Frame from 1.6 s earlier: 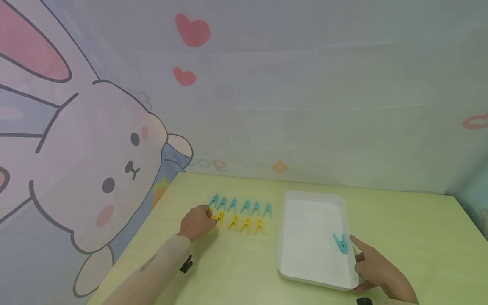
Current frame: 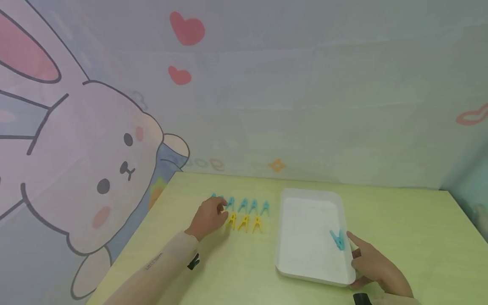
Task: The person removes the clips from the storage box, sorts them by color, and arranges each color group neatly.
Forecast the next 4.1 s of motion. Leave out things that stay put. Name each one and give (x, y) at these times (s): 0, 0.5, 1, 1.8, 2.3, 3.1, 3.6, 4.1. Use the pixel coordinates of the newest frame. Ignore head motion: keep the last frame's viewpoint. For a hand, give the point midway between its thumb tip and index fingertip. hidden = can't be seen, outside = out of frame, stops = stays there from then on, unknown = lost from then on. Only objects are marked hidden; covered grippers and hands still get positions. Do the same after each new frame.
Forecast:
blue clothespin: (339, 240) (339, 240) (339, 240) (339, 240) (340, 242) (336, 241) (319, 230) (294, 221)
left hand: (227, 206) (269, 210) (306, 218) (330, 229) (332, 239) (329, 237) (314, 227) (290, 217)

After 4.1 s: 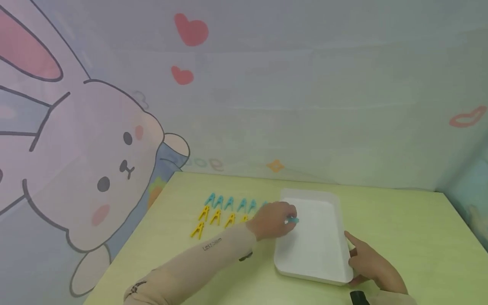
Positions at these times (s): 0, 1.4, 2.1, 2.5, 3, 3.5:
left hand: (288, 217) (217, 216) (212, 213) (209, 205) (207, 198) unknown

